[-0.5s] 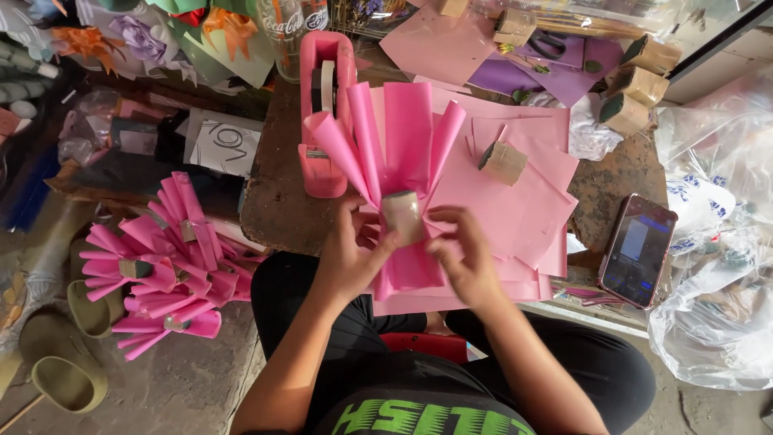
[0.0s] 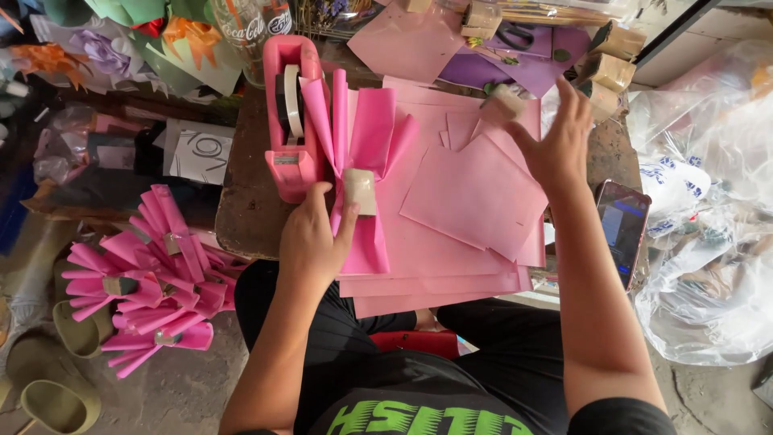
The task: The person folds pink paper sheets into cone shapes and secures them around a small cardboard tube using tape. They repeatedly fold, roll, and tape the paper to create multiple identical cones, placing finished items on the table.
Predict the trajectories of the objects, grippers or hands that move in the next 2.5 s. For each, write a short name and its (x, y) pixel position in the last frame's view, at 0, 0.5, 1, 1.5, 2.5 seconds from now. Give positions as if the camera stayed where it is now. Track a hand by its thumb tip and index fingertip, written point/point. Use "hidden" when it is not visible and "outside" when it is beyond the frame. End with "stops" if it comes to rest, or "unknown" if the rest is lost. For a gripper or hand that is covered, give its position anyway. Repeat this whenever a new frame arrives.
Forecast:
square pink paper sheet: (469, 197) (462, 197) (484, 185) (454, 214) (436, 224)
left hand: (354, 205)/(330, 188) (458, 285)/(462, 267) (463, 282)/(438, 230) (441, 236)/(441, 239) (454, 244)/(452, 241)
right hand: (506, 124)/(560, 80) (478, 204)/(508, 165) (497, 213)/(525, 201) (496, 239)/(508, 239) (455, 268)/(494, 259)

